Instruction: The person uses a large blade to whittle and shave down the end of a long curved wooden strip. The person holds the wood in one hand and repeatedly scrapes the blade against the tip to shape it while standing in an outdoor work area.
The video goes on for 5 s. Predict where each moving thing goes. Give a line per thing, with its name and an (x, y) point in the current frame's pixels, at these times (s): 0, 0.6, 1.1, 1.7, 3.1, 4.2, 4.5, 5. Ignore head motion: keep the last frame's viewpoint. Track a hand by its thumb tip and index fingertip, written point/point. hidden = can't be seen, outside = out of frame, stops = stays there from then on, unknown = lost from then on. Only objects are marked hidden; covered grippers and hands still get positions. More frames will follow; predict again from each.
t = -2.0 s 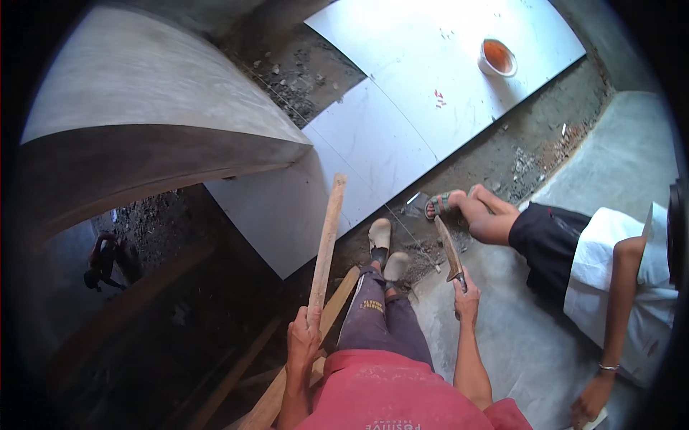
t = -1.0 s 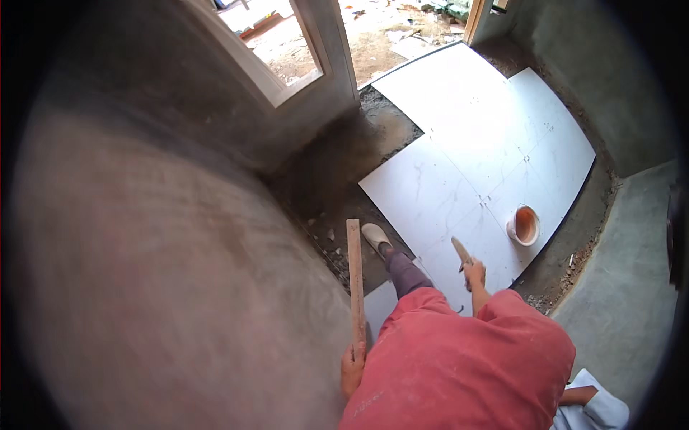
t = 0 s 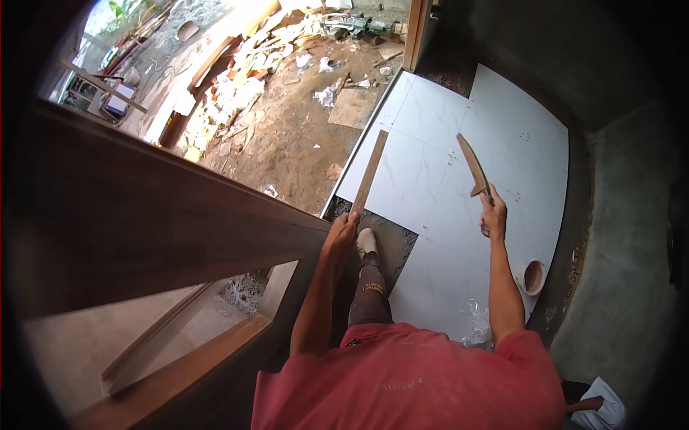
long wooden strip: (363, 193) (285, 74) (234, 101) (173, 130) (134, 172) (102, 216) (98, 209) (84, 215)
machete with dark handle: (477, 174) (372, 105) (264, 59) (226, 84) (142, 159) (167, 141) (150, 146) (104, 167)
left hand: (357, 210)/(356, 221) (287, 93)/(285, 109) (244, 110)/(249, 125) (167, 116)/(177, 123) (141, 161)/(147, 166) (103, 217)/(109, 214) (99, 207)/(101, 210) (88, 210)/(90, 213)
right hand: (483, 195)/(487, 183) (378, 117)/(383, 110) (268, 64)/(272, 64) (243, 72)/(238, 75) (153, 153)/(151, 155) (166, 146)/(171, 140) (148, 158)/(155, 150) (105, 171)/(108, 168)

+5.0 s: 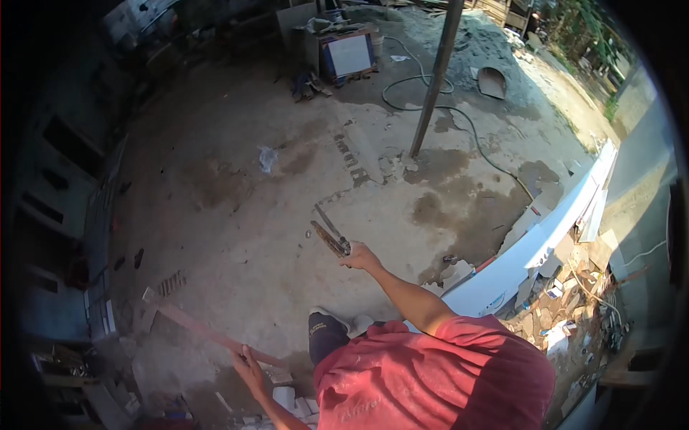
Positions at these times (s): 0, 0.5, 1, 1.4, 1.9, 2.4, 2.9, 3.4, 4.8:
long wooden strip: (219, 338) (214, 183) (247, 98) (274, 47) (322, 87) (340, 88) (348, 71) (363, 36) (378, 5)
machete with dark handle: (333, 233) (398, 232) (411, 247) (396, 134) (385, 118) (399, 109) (384, 76) (381, 37) (404, 6)
left hand: (245, 345)/(246, 345) (218, 188)/(217, 195) (252, 97)/(252, 102) (277, 46)/(276, 54) (323, 84)/(316, 89) (336, 84)/(332, 90) (347, 70)/(342, 76) (366, 40)/(359, 44) (398, 6)/(389, 9)
right hand: (339, 261)/(346, 253) (388, 242)/(393, 245) (392, 253)/(395, 259) (383, 139)/(384, 145) (372, 117)/(373, 122) (386, 108)/(387, 112) (372, 77)/(379, 81) (370, 38)/(375, 44) (404, 11)/(409, 12)

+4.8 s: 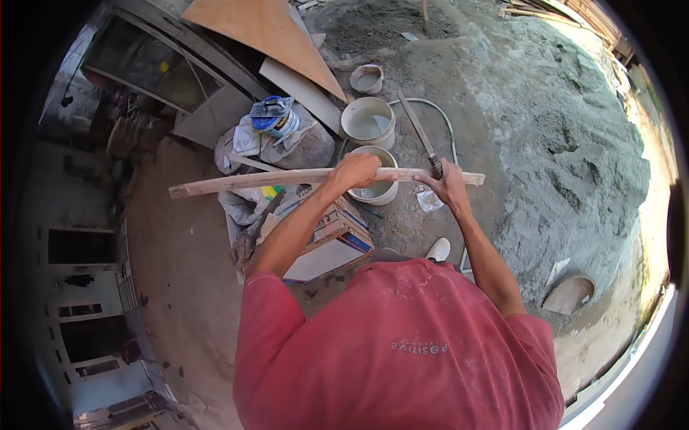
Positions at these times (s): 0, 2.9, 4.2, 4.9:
long wooden strip: (326, 175) outside outside outside
machete with dark handle: (422, 138) hidden (540, 47) (508, 69)
left hand: (395, 172)/(368, 170) outside outside outside

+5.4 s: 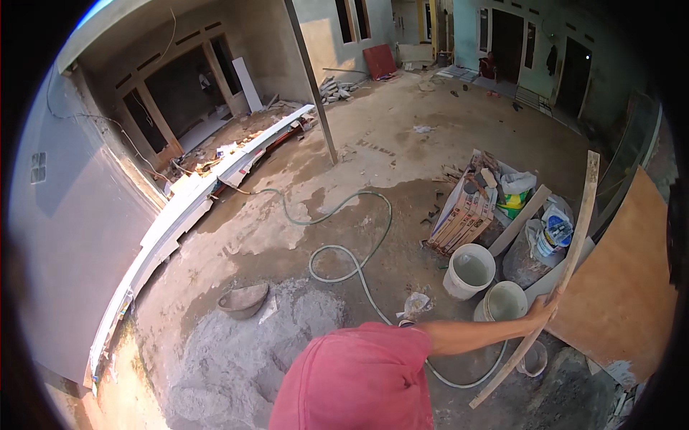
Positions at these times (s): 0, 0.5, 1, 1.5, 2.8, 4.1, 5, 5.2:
long wooden strip: (562, 285) (584, 319) (602, 408) outside hidden outside outside outside
left hand: (560, 287)/(553, 306) (597, 316)/(581, 332) (625, 398)/(603, 411) unknown
right hand: (445, 419)/(441, 419) outside outside outside outside outside outside outside

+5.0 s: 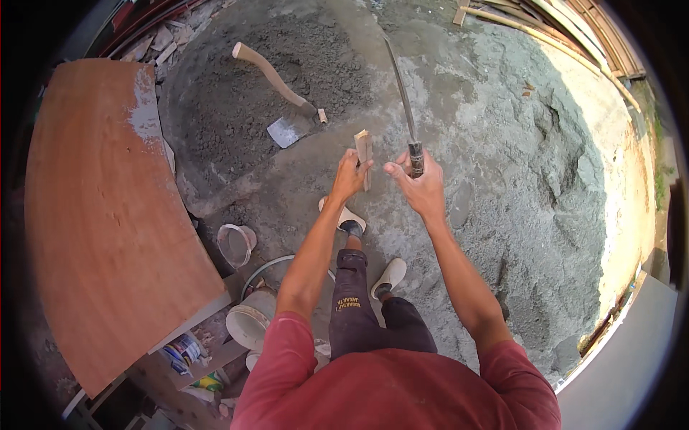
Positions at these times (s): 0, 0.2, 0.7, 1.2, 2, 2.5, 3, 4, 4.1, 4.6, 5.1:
long wooden strip: (364, 156) (349, 153) (356, 156) (352, 157) (345, 160) (349, 158) (352, 151) (356, 164) (386, 185) (443, 260) (404, 141)
machete with dark handle: (409, 118) (363, 141) (356, 123) (351, 105) (341, 136) (332, 107) (346, 136) (393, 127) (422, 153) (497, 265) (527, 280)
left hand: (370, 157)/(366, 151) (357, 153)/(350, 150) (358, 161)/(352, 159) (354, 161)/(349, 157) (350, 162)/(344, 162) (351, 161)/(346, 159) (355, 157)/(351, 154) (359, 168)/(356, 162) (382, 186)/(382, 174) (396, 227)/(400, 231) (402, 132)/(405, 131)
right hand: (385, 161)/(407, 159) (371, 182)/(385, 189) (372, 171)/(371, 185) (379, 147)/(372, 172) (371, 150)/(361, 187) (367, 134)/(362, 170) (362, 153)/(372, 184) (392, 151)/(389, 178) (413, 162)/(408, 185) (467, 316)/(483, 306) (516, 279)/(529, 271)

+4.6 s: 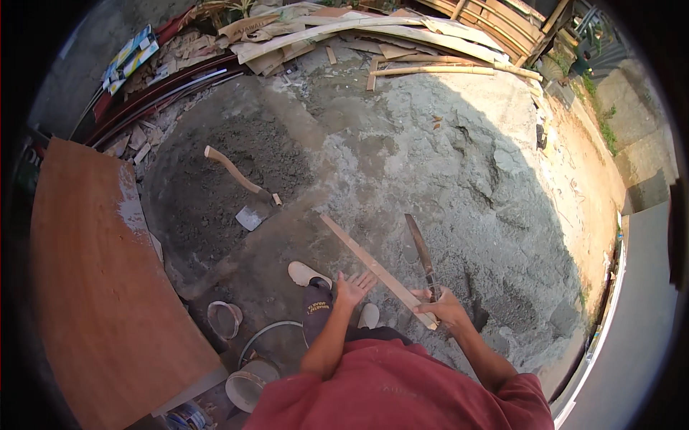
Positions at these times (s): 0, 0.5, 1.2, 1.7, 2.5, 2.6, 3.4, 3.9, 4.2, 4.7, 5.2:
long wooden strip: (377, 270) (326, 196) (249, 108) (279, 77) (279, 60) (275, 66) (254, 98) (244, 84) (243, 94) (271, 100) (300, 85)
machete with dark handle: (423, 258) (470, 266) (430, 269) (431, 184) (423, 94) (406, 86) (370, 73) (342, 86) (321, 92) (301, 103) (325, 112)
left hand: (347, 269)/(354, 273) (322, 190)/(326, 190) (261, 104)/(260, 110) (288, 73)/(287, 80) (289, 60)/(285, 65) (284, 66)/(282, 71) (265, 88)/(266, 101) (238, 73)/(239, 84) (233, 78)/(232, 96) (224, 49)/(228, 69) (255, 30)/(260, 40)
right hand: (415, 307)/(427, 296) (458, 270)/(468, 258) (424, 264)/(422, 276) (427, 186)/(433, 197) (419, 100)/(422, 106) (407, 92)/(411, 97) (376, 79)/(383, 81) (354, 86)/(362, 87) (338, 91)/(345, 91) (331, 103)/(324, 106) (352, 101)/(341, 103)

